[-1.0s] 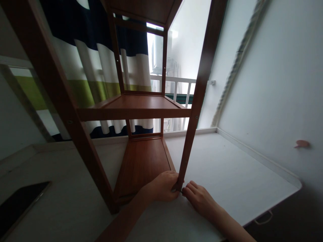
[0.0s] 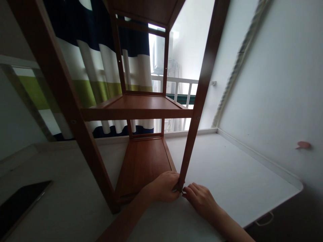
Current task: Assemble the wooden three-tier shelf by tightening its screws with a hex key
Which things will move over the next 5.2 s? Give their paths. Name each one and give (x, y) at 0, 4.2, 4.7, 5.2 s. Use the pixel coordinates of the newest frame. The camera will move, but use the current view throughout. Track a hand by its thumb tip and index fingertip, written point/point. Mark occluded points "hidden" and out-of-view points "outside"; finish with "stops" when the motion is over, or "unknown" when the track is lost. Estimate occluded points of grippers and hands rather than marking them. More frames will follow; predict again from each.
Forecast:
small metal hex key: (183, 192) (181, 194) (179, 194) (175, 197)
left hand: (178, 193)/(183, 190) (178, 191)/(182, 190) (181, 193)/(185, 188) (183, 188)/(184, 190)

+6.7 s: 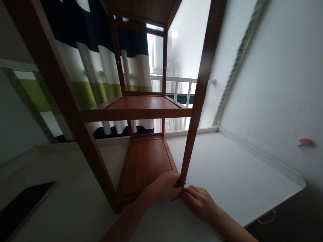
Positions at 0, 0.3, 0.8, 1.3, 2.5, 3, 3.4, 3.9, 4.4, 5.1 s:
wooden three-tier shelf: (143, 104) (143, 104) (143, 104) (144, 104) (155, 108) (155, 108) (153, 107) (152, 106) stops
small metal hex key: (177, 198) (177, 198) (187, 195) (195, 183) (112, 222) (114, 219) stops
left hand: (180, 189)/(183, 189) (181, 188)/(183, 190) (181, 189)/(185, 188) (179, 191)/(187, 181) (113, 227)/(124, 199) (108, 219)/(122, 205) (107, 218)/(125, 199) (109, 217)/(124, 200) (109, 218)/(127, 196) (110, 215)/(126, 195)
right hand: (185, 197)/(181, 197) (185, 198)/(181, 198) (192, 197)/(188, 195) (197, 190)/(193, 186) (113, 236)/(110, 235) (116, 231)/(111, 230) (115, 233)/(112, 231) (115, 231)/(113, 228) (117, 222)/(123, 222) (119, 222)/(121, 221)

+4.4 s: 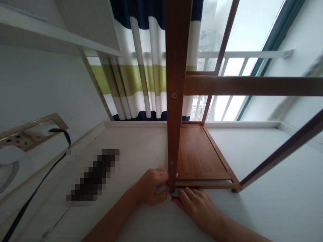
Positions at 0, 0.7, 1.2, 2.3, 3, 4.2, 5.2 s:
small metal hex key: (174, 196) (174, 195) (177, 192) (173, 192) (169, 190) (159, 196) (163, 198)
right hand: (176, 199)/(179, 201) (181, 201)/(179, 199) (184, 205)/(174, 191) (179, 197)/(174, 193) (177, 205)/(168, 194) (166, 217)/(166, 210) (167, 214)/(168, 210)

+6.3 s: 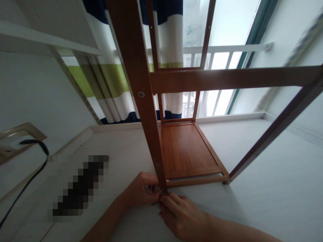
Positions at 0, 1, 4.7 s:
wooden three-tier shelf: (191, 81) (189, 81) (203, 69)
small metal hex key: (156, 202) (153, 221) hidden
left hand: (158, 193)/(169, 184) (157, 190)/(168, 183) (123, 100)/(136, 88)
right hand: (161, 216)/(160, 211) (156, 231)/(162, 230) unknown

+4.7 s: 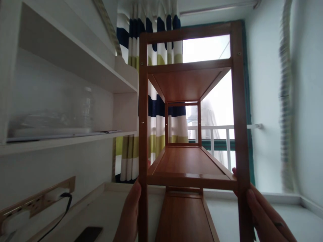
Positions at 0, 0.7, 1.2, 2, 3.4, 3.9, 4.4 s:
left hand: (138, 182)/(147, 170) (142, 183)/(148, 172) (142, 183)/(148, 173) (140, 183)/(147, 174) (143, 184)/(147, 176) (143, 184)/(145, 178) (133, 226)/(140, 202)

